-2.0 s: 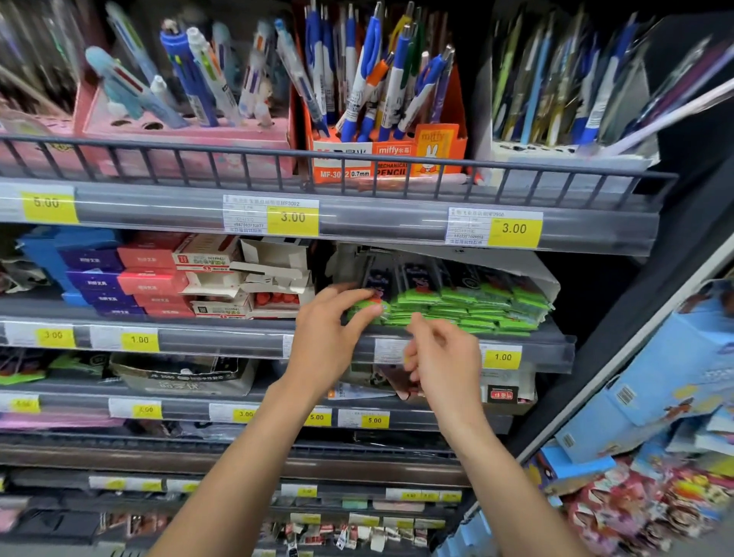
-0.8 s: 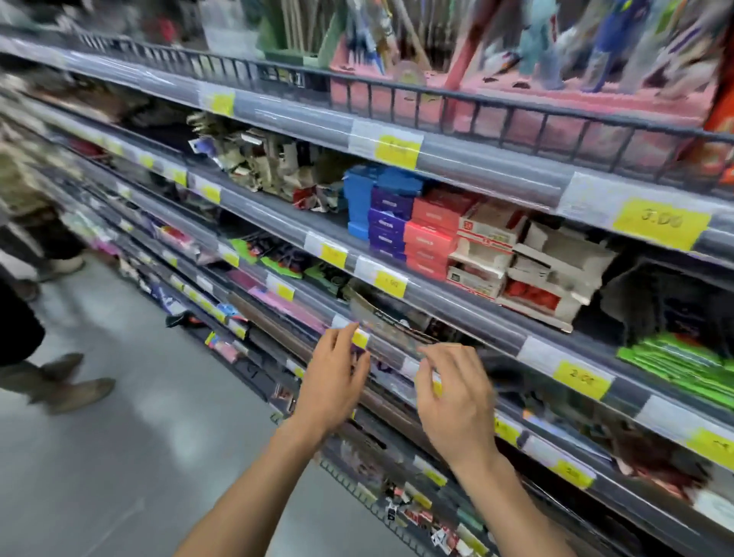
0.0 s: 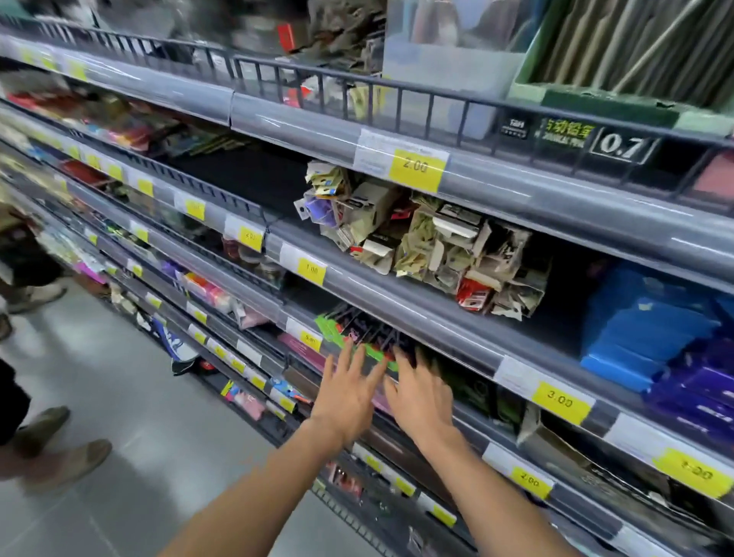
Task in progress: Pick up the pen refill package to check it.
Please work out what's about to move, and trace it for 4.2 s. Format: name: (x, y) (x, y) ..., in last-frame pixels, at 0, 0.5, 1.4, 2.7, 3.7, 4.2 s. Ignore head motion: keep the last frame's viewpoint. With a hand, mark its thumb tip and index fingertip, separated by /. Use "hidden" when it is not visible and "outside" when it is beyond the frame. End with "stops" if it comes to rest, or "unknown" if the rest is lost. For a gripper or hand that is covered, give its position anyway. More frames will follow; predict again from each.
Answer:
bunch of green pen refill packs: (358, 333) (375, 347) (386, 351) (373, 370) (344, 354) (332, 348)
left hand: (365, 399)/(382, 354) (350, 334)/(335, 325) (366, 323)/(360, 328) (343, 365)/(348, 369) (337, 354)/(346, 364) (325, 346)/(333, 352)
right hand: (383, 379)/(395, 350) (380, 364)/(386, 356) (386, 351)/(392, 361) (369, 394)/(393, 392) (392, 351)/(397, 355) (378, 339)/(384, 346)

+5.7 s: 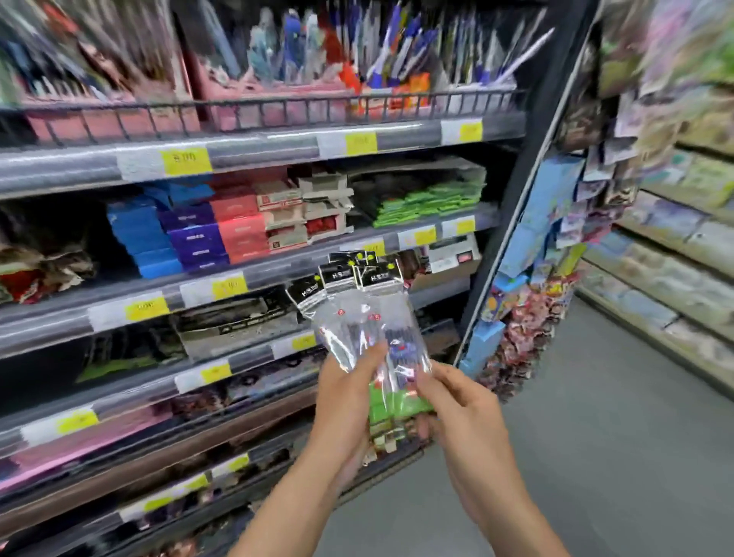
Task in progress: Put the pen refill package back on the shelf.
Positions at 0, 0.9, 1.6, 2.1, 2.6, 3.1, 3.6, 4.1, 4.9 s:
bunch of green pen refill packs: (369, 339) (436, 218) (451, 201) (450, 201) (444, 203) (437, 210) stops
green cartoon pen refill pack: hidden (487, 194) (477, 174) (486, 169) hidden hidden hidden hidden hidden
green cartoon pen refill pack: hidden hidden hidden hidden (493, 179) (501, 184) (485, 172) (489, 175) (481, 166)
left hand: (385, 344)/(390, 334) (455, 215)/(451, 218) (467, 193)/(457, 199) (466, 195)/(460, 197) (464, 204)/(465, 202) (462, 209)/(456, 209) (464, 211)/(442, 217) (462, 210)/(436, 222) (459, 216)/(441, 221)
right hand: (413, 375)/(402, 371) (500, 212)/(511, 216) (486, 177)/(490, 181) (489, 183)/(486, 189) (482, 208)/(475, 202) (490, 213)/(485, 206) (474, 187)/(468, 188) (477, 197)/(479, 197) (476, 174)/(471, 182)

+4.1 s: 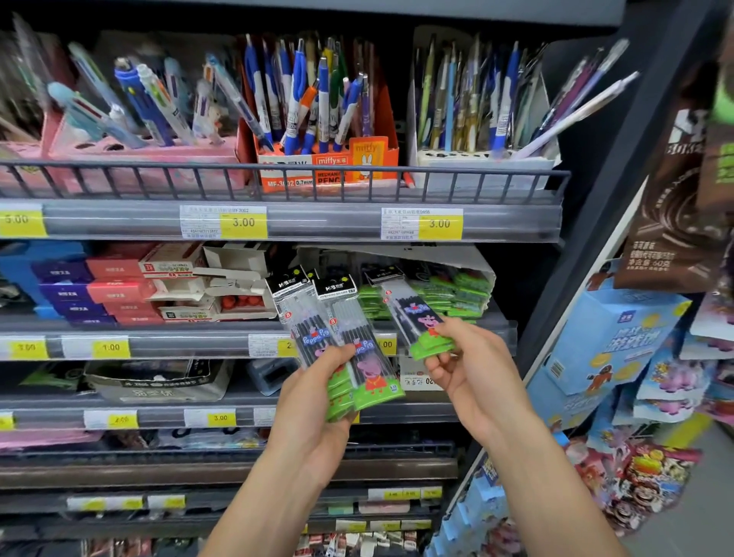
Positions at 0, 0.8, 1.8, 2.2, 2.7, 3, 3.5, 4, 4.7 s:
bunch of green pen refill packs: (338, 342) (345, 338) (348, 329) (341, 334) (331, 327) (332, 328) (328, 327) (325, 322) (315, 315)
green cartoon pen refill pack: (409, 312) (444, 281) (464, 280) hidden hidden hidden hidden hidden hidden
green cartoon pen refill pack: hidden hidden hidden hidden (388, 303) (410, 282) (403, 274) stops
left hand: (362, 353)/(351, 347) (372, 353)/(361, 347) (359, 324)/(377, 328) (356, 347)/(363, 338) (358, 330)/(361, 326) (358, 334)/(358, 328) (353, 331)/(351, 326) (347, 321)/(352, 324) (328, 315)/(336, 319)
right hand: (429, 326)/(426, 329) (458, 284)/(458, 290) (389, 346)/(375, 347) (375, 339)/(364, 344) (398, 317)/(393, 325) (410, 288)/(411, 291) (405, 300)/(419, 310) (405, 316)/(402, 309) (345, 346)/(330, 342)

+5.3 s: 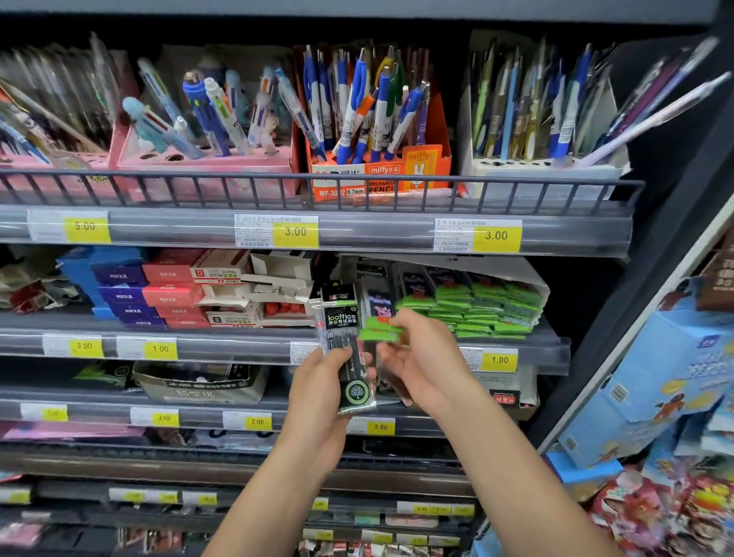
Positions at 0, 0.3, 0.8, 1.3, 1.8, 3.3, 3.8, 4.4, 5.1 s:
bunch of green pen refill packs: (343, 345) (343, 359) (335, 365) (353, 341) (375, 330) (416, 294) (416, 289) (418, 287) hidden
green cartoon pen refill pack: (377, 304) (379, 290) (378, 285) hidden hidden hidden hidden hidden hidden
left hand: (351, 351)/(360, 347) (350, 365)/(358, 359) (337, 368)/(350, 367) (356, 352)/(370, 347) (361, 321)/(393, 337) (425, 306)/(404, 272) (422, 292)/(406, 279) (424, 308)/(402, 272) (172, 445)/(169, 432)
right hand: (386, 325)/(377, 329) (385, 304)/(385, 312) (394, 318)/(385, 315) (383, 377)/(379, 362) (391, 348)/(380, 353) (439, 300)/(442, 289) (474, 302)/(482, 293) (498, 309)/(516, 286) (262, 431)/(261, 414)

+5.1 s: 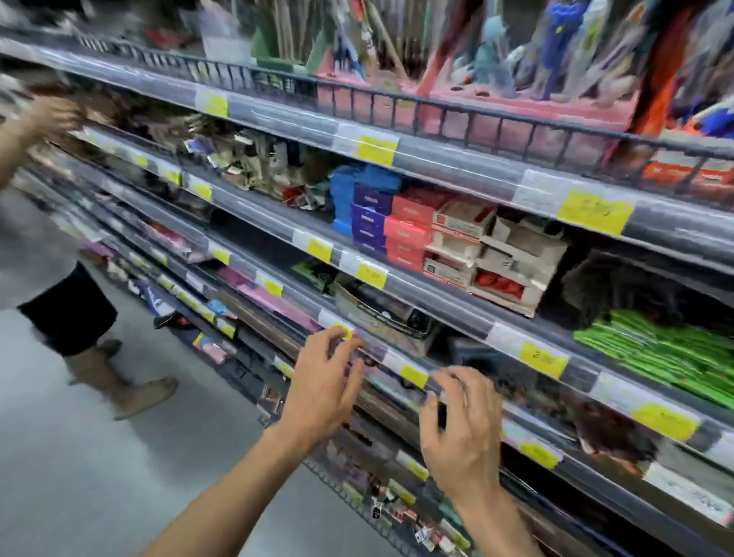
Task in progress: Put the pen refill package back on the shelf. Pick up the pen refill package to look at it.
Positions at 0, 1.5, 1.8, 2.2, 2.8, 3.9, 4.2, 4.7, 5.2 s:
bunch of green and black pen refill packs: (314, 273) (314, 273) (320, 265) (315, 268) (264, 278) (266, 272) (272, 271) (257, 266) (252, 264)
left hand: (359, 359)/(357, 346) (288, 269)/(295, 257) (319, 268)/(303, 240) (315, 266)/(315, 269) (251, 294)/(265, 290) (271, 264)/(280, 279) (275, 264)/(287, 279) (267, 257)/(287, 276) (259, 261)/(275, 269)
right hand: (438, 391)/(441, 375) (307, 289)/(323, 290) (308, 286)/(319, 290) (308, 287)/(322, 280) (275, 272)/(274, 268) (305, 273)/(313, 271) (295, 270)/(293, 275) (250, 286)/(262, 266) (289, 270)/(308, 266)

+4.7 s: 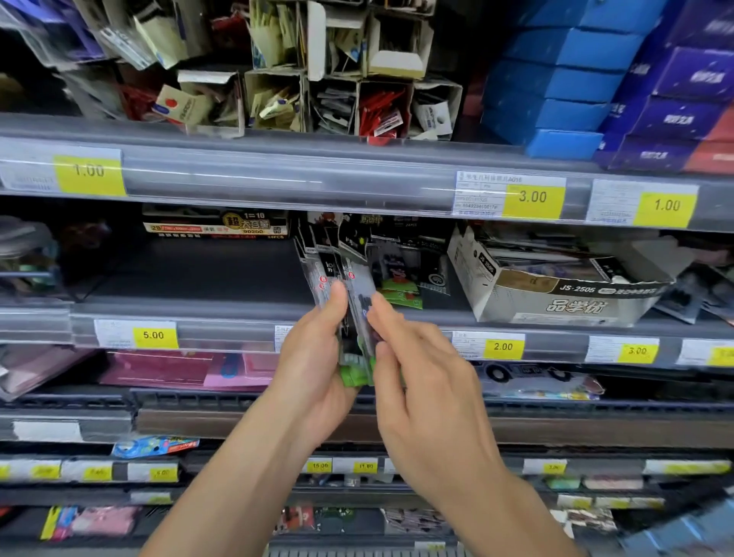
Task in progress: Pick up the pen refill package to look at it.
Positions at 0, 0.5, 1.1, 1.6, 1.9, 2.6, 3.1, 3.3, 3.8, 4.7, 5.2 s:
bunch of green and black pen refill packs: (339, 304) (305, 308) (301, 305) (279, 315) (279, 311) (299, 302) (305, 311) (298, 309) (306, 303) (293, 313) (286, 323)
black pen refill pack: (434, 271) (434, 271) (434, 271) (434, 271) (434, 271) (434, 271) (434, 271) (434, 271) (434, 271) (391, 266) (403, 266)
left hand: (341, 278)/(381, 301) (326, 293)/(343, 300) (319, 284)/(333, 292) (304, 310)/(311, 293) (303, 304)/(312, 294) (315, 271)/(329, 286) (329, 310)/(324, 295) (321, 307)/(318, 295) (325, 304)/(327, 296) (324, 317)/(326, 305) (319, 326)/(315, 311)
right hand: (384, 349)/(373, 295) (370, 290)/(386, 271) (420, 297)/(406, 299) (371, 288)/(377, 273) (348, 292)/(366, 289) (344, 346)/(338, 340) (359, 291)/(388, 294) (380, 290)/(391, 272) (364, 334)/(366, 338) (389, 286)/(400, 283) (403, 294)/(432, 275)

